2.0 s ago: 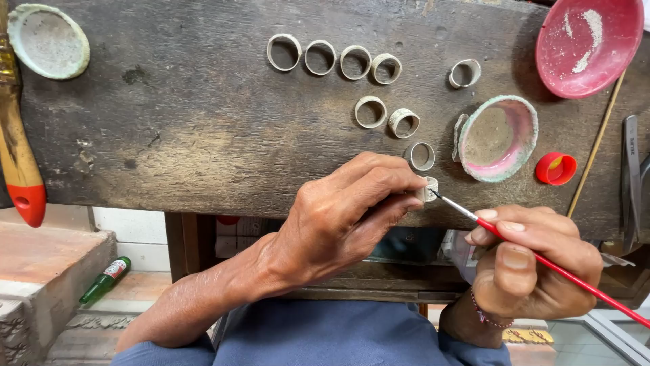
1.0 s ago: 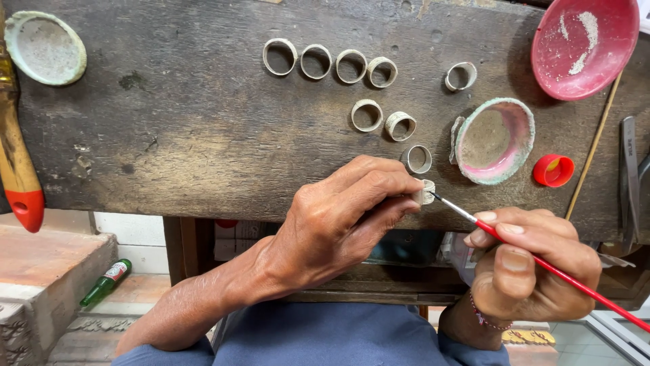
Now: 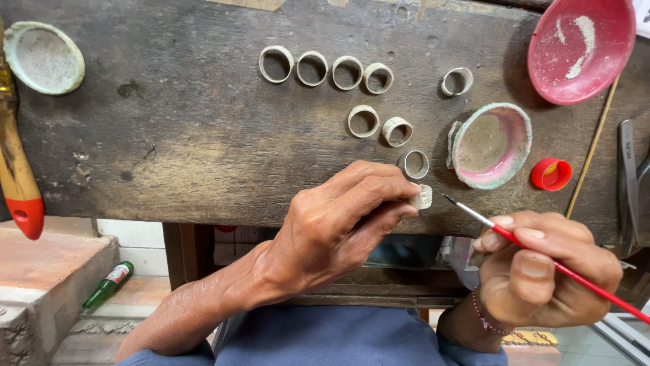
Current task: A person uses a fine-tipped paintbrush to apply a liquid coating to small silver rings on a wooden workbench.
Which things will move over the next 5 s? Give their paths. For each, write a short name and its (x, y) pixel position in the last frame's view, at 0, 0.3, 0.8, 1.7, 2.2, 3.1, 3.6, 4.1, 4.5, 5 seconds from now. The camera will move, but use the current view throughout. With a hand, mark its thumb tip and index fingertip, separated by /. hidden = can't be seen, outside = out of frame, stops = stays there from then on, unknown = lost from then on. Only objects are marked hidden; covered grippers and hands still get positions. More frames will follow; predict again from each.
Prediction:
thin red-handled paintbrush: (554, 263) (575, 235) (570, 229) (569, 222) (559, 257) (545, 265) stops
right hand: (536, 247)/(540, 239) (548, 213)/(548, 208) (535, 200)/(534, 194) (539, 198)/(538, 192) (539, 245)/(535, 230) (511, 241)/(513, 234) (507, 241)/(511, 232) (510, 240)/(514, 234) (507, 238)/(507, 232) (512, 241)/(512, 234)

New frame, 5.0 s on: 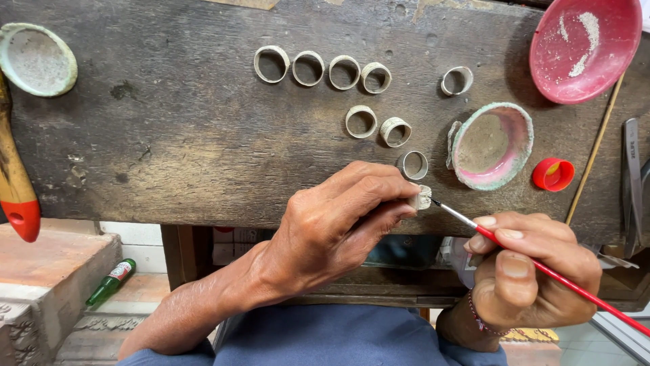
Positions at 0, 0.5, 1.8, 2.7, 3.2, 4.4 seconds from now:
thin red-handled paintbrush: (542, 268) (538, 267) (544, 267) (540, 266) (541, 264) (574, 229)
right hand: (511, 244)/(511, 236) (505, 243)/(508, 236) (516, 244)/(516, 236) (513, 243)/(513, 235) (517, 246)/(515, 236) (539, 198)/(541, 191)

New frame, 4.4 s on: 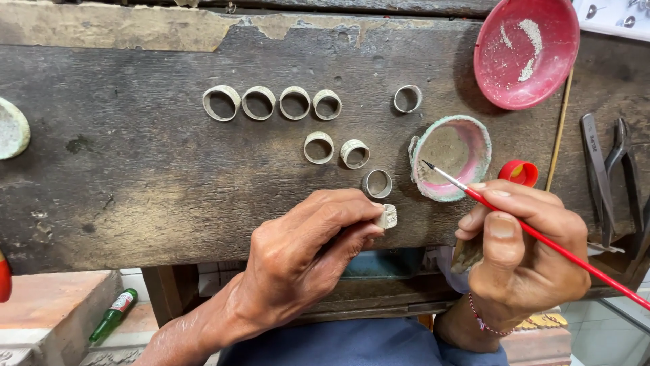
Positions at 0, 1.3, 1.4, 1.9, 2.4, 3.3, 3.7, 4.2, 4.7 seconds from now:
thin red-handled paintbrush: (536, 235) (548, 240) (544, 232) (536, 222) (532, 221) (524, 277) (521, 275) stops
right hand: (500, 207)/(503, 199) (526, 224)/(518, 207) (522, 216)/(509, 203) (509, 206)/(497, 199) (508, 205)/(496, 196) (495, 259)/(491, 251) (490, 256)/(482, 246) stops

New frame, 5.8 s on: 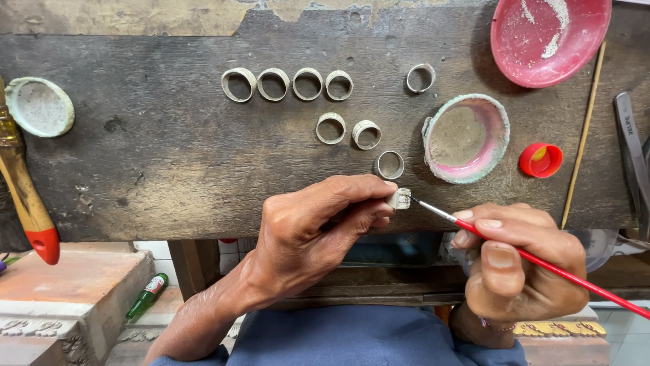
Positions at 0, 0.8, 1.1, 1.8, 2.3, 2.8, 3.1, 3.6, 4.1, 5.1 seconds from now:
thin red-handled paintbrush: (529, 256) (528, 254) (528, 254) (530, 260) (533, 263) (478, 243) (476, 241) (462, 236) (555, 244) (550, 209)
patterned silver ring: (400, 199) (400, 199) (400, 198) (401, 201) (401, 201) (413, 228) (415, 224) (405, 218) (395, 207) (397, 198)
left hand: (383, 212)/(389, 190) (382, 212)/(388, 190) (382, 211)/(388, 190) (379, 212)/(388, 193) (382, 213)/(390, 193) (395, 238)/(405, 213) (395, 232)/(400, 210) (395, 233)/(394, 207) (390, 224)/(388, 200) (391, 217)/(387, 193)
right hand: (500, 238)/(495, 227) (498, 235)/(495, 227) (500, 236)/(496, 227) (499, 239)/(495, 229) (508, 246)/(503, 234) (427, 245)/(465, 220) (430, 236)/(461, 218) (417, 228)/(445, 211) (544, 248)/(543, 185) (526, 187)/(518, 178)

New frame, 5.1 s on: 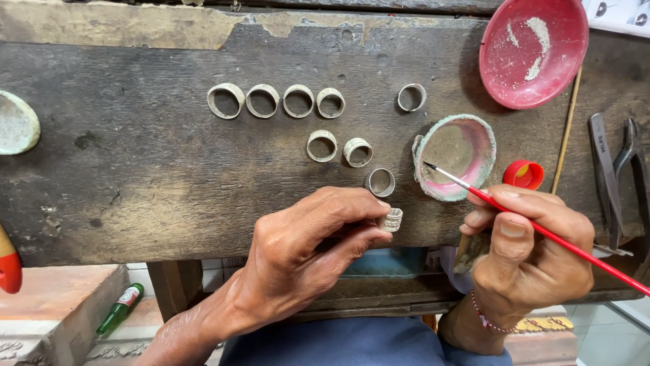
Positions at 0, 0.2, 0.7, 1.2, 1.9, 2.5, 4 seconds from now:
thin red-handled paintbrush: (536, 228) (535, 228) (546, 228) (543, 219) (523, 283) (516, 280) (537, 240)
right hand: (514, 207)/(505, 196) (511, 209)/(506, 199) (545, 221)/(531, 207) (547, 208)/(526, 201) (498, 266)/(498, 253) (490, 260)/(490, 250) (518, 226)/(512, 214)

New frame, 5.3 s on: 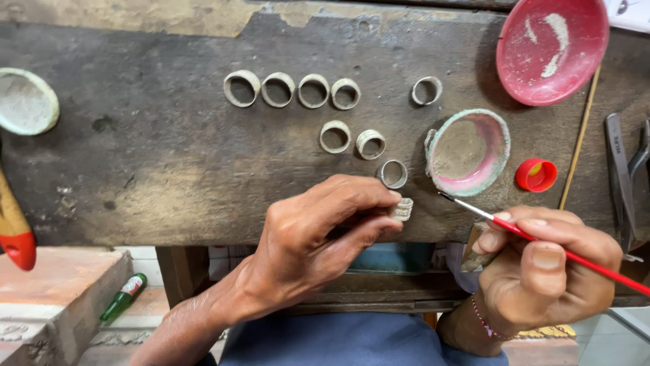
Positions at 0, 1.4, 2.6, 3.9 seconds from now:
thin red-handled paintbrush: (554, 248) (529, 276) (554, 217) (553, 254)
right hand: (547, 240)/(536, 230) (504, 254)/(500, 250) (533, 202)/(530, 194) (552, 253)/(542, 234)

